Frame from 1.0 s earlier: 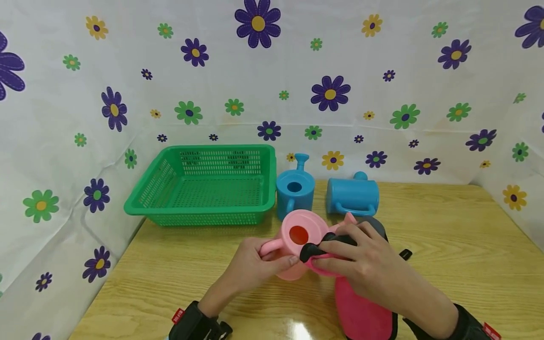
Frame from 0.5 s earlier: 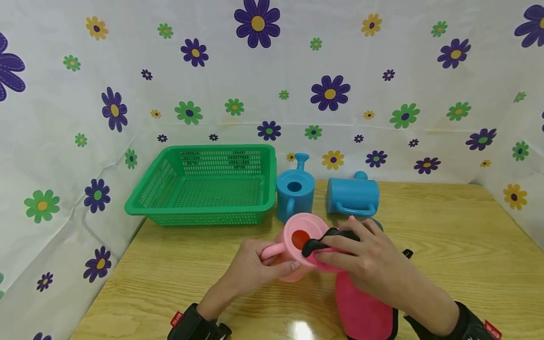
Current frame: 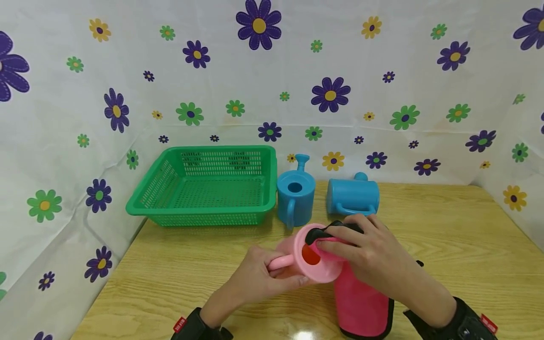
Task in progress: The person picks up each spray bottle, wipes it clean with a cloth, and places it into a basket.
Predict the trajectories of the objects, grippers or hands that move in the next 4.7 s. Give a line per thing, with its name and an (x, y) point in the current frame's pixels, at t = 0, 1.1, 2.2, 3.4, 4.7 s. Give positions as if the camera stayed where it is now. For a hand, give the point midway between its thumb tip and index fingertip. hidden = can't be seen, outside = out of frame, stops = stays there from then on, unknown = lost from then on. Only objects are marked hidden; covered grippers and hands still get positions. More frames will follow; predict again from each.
pink toy watering can: (309, 255) (313, 260) (300, 238) (303, 247) (292, 227)
pink and black cloth: (361, 293) (361, 293) (365, 300) (363, 299) (381, 265)
left hand: (295, 269) (288, 281) (284, 256) (290, 265) (271, 253)
right hand: (317, 247) (322, 240) (324, 251) (319, 252) (367, 214)

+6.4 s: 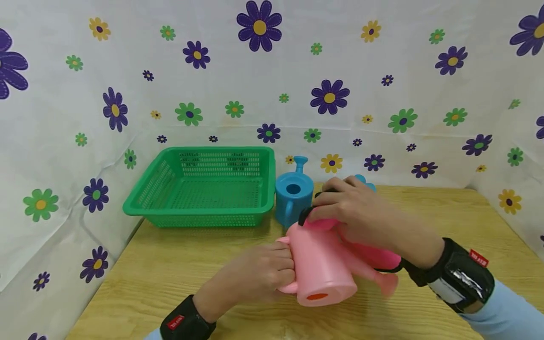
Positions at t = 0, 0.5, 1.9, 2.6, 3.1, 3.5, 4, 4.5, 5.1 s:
pink toy watering can: (320, 264) (320, 267) (320, 272) (320, 274) (314, 270) (303, 260) (299, 258) (308, 269) (318, 281)
pink and black cloth: (367, 249) (329, 222) (357, 262) (362, 263) (353, 271) (340, 270) (332, 263) (353, 276) (356, 262)
left hand: (282, 278) (283, 276) (281, 280) (281, 284) (277, 278) (271, 271) (269, 271) (275, 278) (280, 290)
right hand: (309, 217) (304, 248) (315, 240) (321, 233) (316, 256) (316, 271) (318, 273) (317, 255) (328, 238)

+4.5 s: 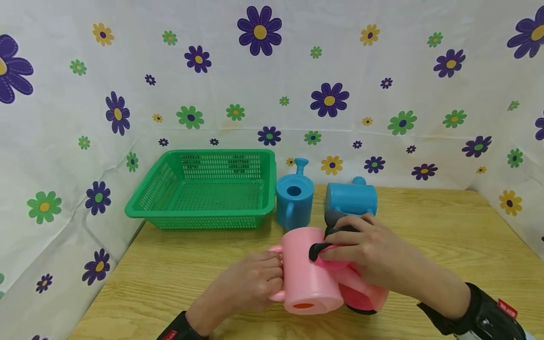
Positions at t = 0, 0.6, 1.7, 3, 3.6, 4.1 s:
pink toy watering can: (309, 271) (319, 282) (307, 271) (315, 277) (312, 275) (308, 271)
pink and black cloth: (354, 278) (356, 264) (356, 288) (358, 267) (360, 269) (365, 289)
left hand: (276, 280) (281, 292) (273, 280) (279, 289) (279, 288) (274, 282)
right hand: (318, 257) (328, 239) (327, 279) (334, 244) (337, 250) (341, 263)

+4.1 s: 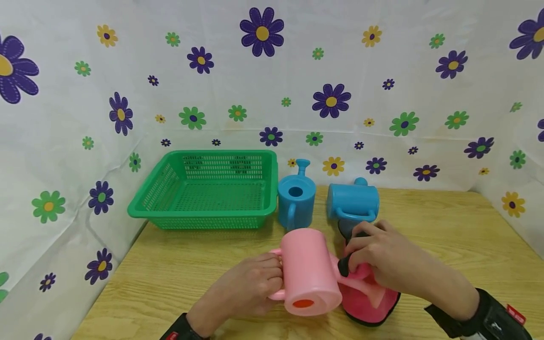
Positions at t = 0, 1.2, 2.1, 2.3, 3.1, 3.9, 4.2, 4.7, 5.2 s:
pink toy watering can: (309, 272) (309, 274) (192, 180) (184, 175) (186, 182) (187, 188) (190, 189) (182, 185) (180, 189)
pink and black cloth: (366, 290) (365, 295) (381, 290) stops
left hand: (275, 282) (273, 284) (190, 213) (187, 203) (180, 190) (173, 187) (183, 183) (198, 180) (294, 225)
right hand: (343, 264) (335, 279) (379, 277) stops

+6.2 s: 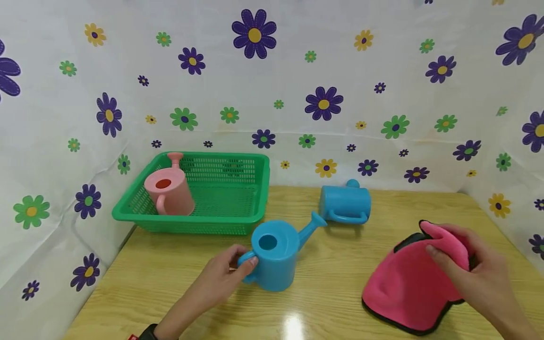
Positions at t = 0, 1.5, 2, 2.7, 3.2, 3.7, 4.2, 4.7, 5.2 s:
pink and black cloth: (414, 280) (336, 309) (336, 323) (336, 323) (340, 308) (336, 304) (335, 304) (335, 309) (332, 322)
blue toy watering can: (275, 255) (302, 265) (292, 244) (296, 259) (299, 273) (297, 274) (297, 274) (295, 267) (284, 249)
left hand: (248, 253) (266, 242) (248, 227) (251, 236) (260, 246) (258, 248) (257, 248) (250, 242) (237, 231)
right hand: (411, 232) (287, 259) (283, 291) (284, 287) (297, 257) (298, 254) (297, 253) (295, 259) (286, 288)

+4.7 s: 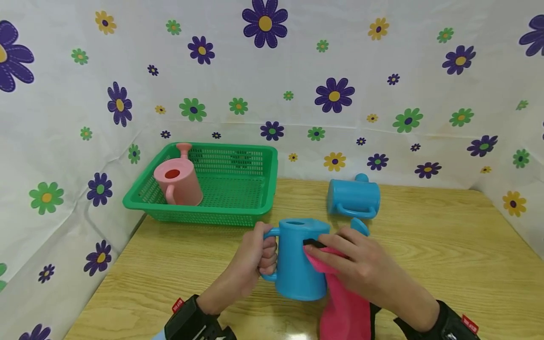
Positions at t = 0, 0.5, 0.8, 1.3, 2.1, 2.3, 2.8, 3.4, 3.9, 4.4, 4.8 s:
pink and black cloth: (343, 300) (340, 313) (339, 316) (337, 313) (337, 299) (337, 296) (340, 290) (341, 290) (339, 291) (337, 299) (334, 306)
blue toy watering can: (302, 259) (291, 241) (289, 238) (290, 242) (297, 257) (297, 258) (298, 260) (299, 260) (298, 259) (293, 250) (281, 236)
left hand: (258, 233) (245, 222) (242, 220) (243, 223) (252, 231) (253, 232) (253, 234) (254, 234) (253, 233) (246, 227) (233, 221)
right hand: (303, 251) (294, 279) (294, 283) (292, 277) (301, 256) (305, 253) (313, 244) (313, 243) (309, 247) (302, 259) (298, 269)

